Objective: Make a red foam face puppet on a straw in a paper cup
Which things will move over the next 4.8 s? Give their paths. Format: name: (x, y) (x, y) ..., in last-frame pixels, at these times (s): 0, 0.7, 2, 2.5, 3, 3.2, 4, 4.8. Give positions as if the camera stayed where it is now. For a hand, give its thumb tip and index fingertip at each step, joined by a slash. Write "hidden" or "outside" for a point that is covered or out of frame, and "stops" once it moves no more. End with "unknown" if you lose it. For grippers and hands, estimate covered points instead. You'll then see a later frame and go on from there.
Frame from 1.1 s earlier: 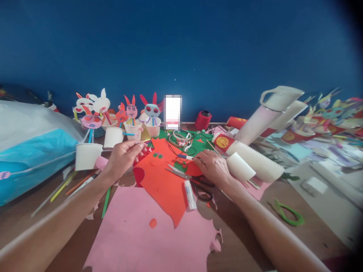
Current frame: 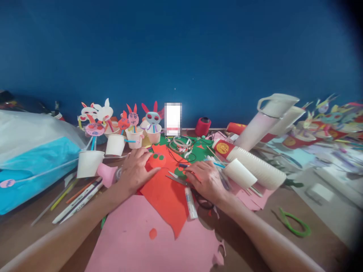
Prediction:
red foam face with green eyes: (158, 159) (175, 169) (157, 160) stops
left hand: (160, 168)/(155, 155) (167, 170)/(167, 164) (158, 164)/(159, 164) (156, 163)/(156, 166) (155, 164)/(152, 167) stops
right hand: (187, 172)/(184, 173) (181, 174)/(182, 181) (172, 196)/(175, 200) (175, 195)/(176, 199) (174, 201)/(175, 202) (176, 198)/(175, 201) (193, 167)/(193, 171) (188, 176)/(192, 178)

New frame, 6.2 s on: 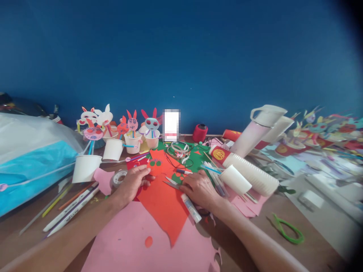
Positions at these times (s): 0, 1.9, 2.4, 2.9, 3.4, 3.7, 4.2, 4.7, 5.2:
red foam face with green eyes: (155, 166) hidden hidden hidden (147, 157) (146, 156) (131, 143) (125, 140) (125, 141)
small green foam scrap: (177, 179) (177, 179) (177, 179) (177, 179) (176, 182) (178, 182) (181, 176) (182, 175) (183, 173)
right hand: (182, 185)/(187, 188) (189, 176)/(190, 176) (194, 172)/(193, 171) (183, 184)/(183, 176) (184, 185)/(181, 179) (185, 185)/(183, 181) (188, 178)/(184, 177) (190, 177)/(185, 174) (191, 175)/(185, 173)

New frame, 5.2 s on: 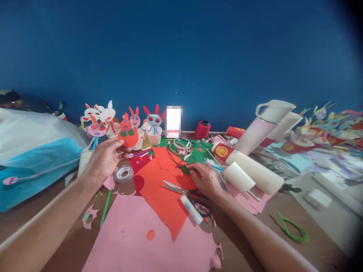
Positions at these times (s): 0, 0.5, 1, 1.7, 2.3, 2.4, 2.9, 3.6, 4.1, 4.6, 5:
red foam face with green eyes: (128, 137) (97, 120) (103, 123) (115, 129) (106, 125) (106, 125) (124, 134) (115, 130) (117, 131) (120, 132) (122, 134)
small green foam scrap: (185, 169) (186, 173) (184, 176) (183, 179) stops
left hand: (126, 142)/(124, 140) (97, 129)/(94, 123) (102, 131)/(100, 127) (113, 137)/(110, 135) (104, 133)/(102, 128) (107, 134)/(104, 129) (123, 141)/(122, 138) (112, 136)/(111, 134) (113, 137)/(113, 135) (117, 139)/(117, 135) (118, 140)/(118, 137)
right hand: (193, 171)/(188, 169) (192, 173)/(187, 170) (189, 174)/(185, 173) (189, 176)/(183, 173) (189, 176)/(185, 171) (189, 176)/(185, 170) (187, 176)/(185, 172) (187, 175)/(185, 171) (189, 175)/(189, 177) (191, 196)/(190, 193) (189, 191)/(189, 190)

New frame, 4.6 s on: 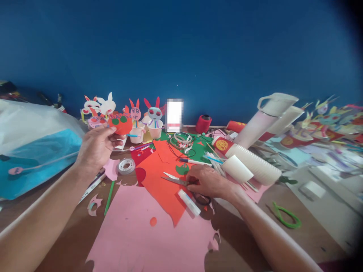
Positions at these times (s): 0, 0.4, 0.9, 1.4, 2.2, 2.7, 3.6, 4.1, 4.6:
red foam face with green eyes: (121, 124) (123, 126) (125, 126) (134, 133) (157, 152) (163, 171) (160, 176) (158, 181) (158, 181)
white marker with blue cap: (195, 162) (195, 162) (195, 162) (195, 162) (190, 166) (189, 152) (174, 172) (186, 190) (216, 161)
black-handled scissors: (187, 184) (184, 182) (194, 171) (196, 174) stops
white glue tube: (189, 202) (189, 202) (189, 202) (200, 184) (206, 193) stops
left hand: (118, 130)/(117, 127) (119, 132)/(119, 129) (122, 132)/(122, 130) (131, 138)/(130, 137) (155, 155)/(153, 157) (161, 170)/(159, 164) (164, 175)/(161, 180) (170, 193)/(160, 203) (148, 167)/(136, 176)
right hand: (191, 186)/(190, 184) (189, 182)/(189, 181) (195, 173)/(198, 173) (196, 183)/(202, 185) (198, 164)/(199, 166) (200, 157)/(198, 156) (185, 171)/(183, 167) (178, 184)/(181, 192) (210, 154)/(211, 161)

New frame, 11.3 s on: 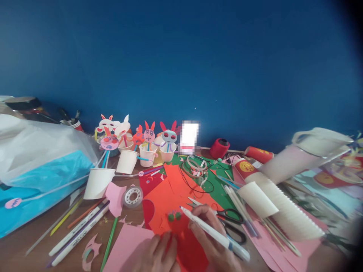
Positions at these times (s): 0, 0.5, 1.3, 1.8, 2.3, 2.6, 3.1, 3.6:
white marker with blue cap: (207, 228) (209, 229) (204, 234) (201, 234) (200, 234) (196, 231) (196, 233) (195, 234)
left hand: (175, 260)/(172, 260) outside/(176, 259) outside/(177, 261) outside/(178, 260) outside/(176, 268) outside/(175, 271) outside/(174, 271) outside
right hand: (194, 222)/(195, 219) (194, 224)/(195, 225) (192, 228)/(192, 228) (188, 228)/(188, 226) (188, 232)/(189, 233) (184, 231)/(185, 233) stops

